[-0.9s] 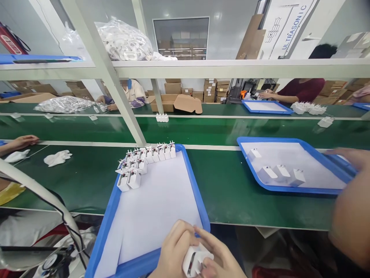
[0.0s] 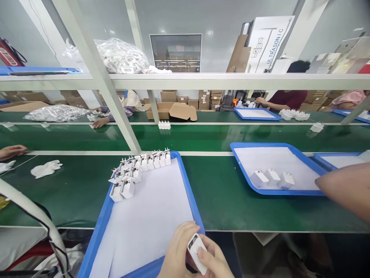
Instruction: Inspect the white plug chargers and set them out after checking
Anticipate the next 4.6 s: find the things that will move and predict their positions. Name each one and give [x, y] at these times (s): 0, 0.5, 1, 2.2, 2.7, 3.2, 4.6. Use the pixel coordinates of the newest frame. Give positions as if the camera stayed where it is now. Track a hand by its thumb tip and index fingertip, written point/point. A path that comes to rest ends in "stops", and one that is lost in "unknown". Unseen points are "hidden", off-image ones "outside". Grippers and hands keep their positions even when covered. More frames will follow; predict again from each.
white plug charger: [198, 253] [200, 257] [198, 265] [192, 238] [193, 252] [195, 242] [189, 244]
left hand: [204, 262]/[196, 230] [206, 261]/[202, 240] [208, 260]/[208, 263] [197, 241]/[191, 227] [195, 249]/[192, 240] [199, 247]/[197, 232] [193, 242]/[190, 239]
right hand: [203, 242]/[195, 233] [201, 255]/[194, 257] [200, 268]/[191, 258] unknown

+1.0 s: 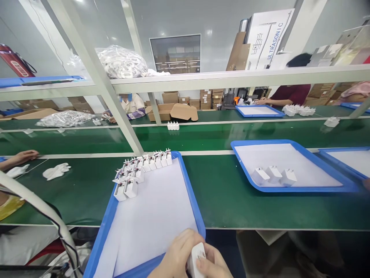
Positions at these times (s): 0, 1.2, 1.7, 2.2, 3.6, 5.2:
white plug charger: [197, 260] [191, 234] [192, 247] [194, 238] [188, 240] [195, 237]
left hand: [206, 255]/[206, 258] [195, 237]/[190, 224] [192, 244]/[191, 235] [198, 243]/[196, 228] [191, 237]/[188, 235] [201, 245]/[197, 230]

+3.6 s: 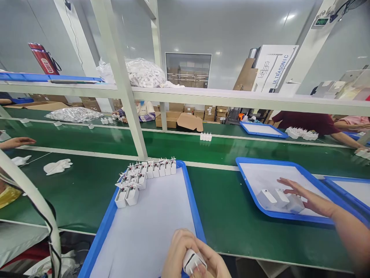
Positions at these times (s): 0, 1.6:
left hand: [201, 260]/[196, 257] [207, 271]/[203, 252]
right hand: [295, 180]/[277, 180] [205, 257]/[197, 242]

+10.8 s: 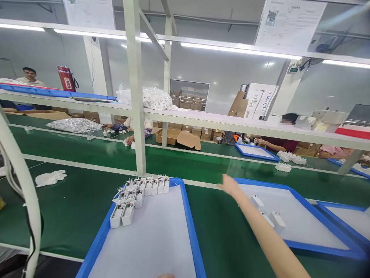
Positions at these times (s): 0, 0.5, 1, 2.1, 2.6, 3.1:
white plug charger: [166, 185] [166, 186] [173, 252] outside outside outside
right hand: [218, 183]/[219, 179] [164, 185]/[166, 183] outside/[174, 247] unknown

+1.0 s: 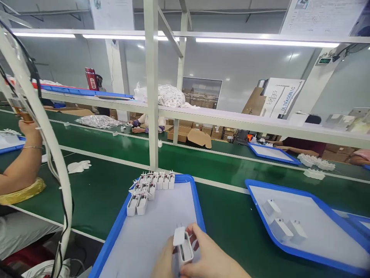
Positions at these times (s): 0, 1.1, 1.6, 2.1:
white plug charger: [184, 247] outside outside outside
left hand: [184, 267]/[184, 234] outside outside outside

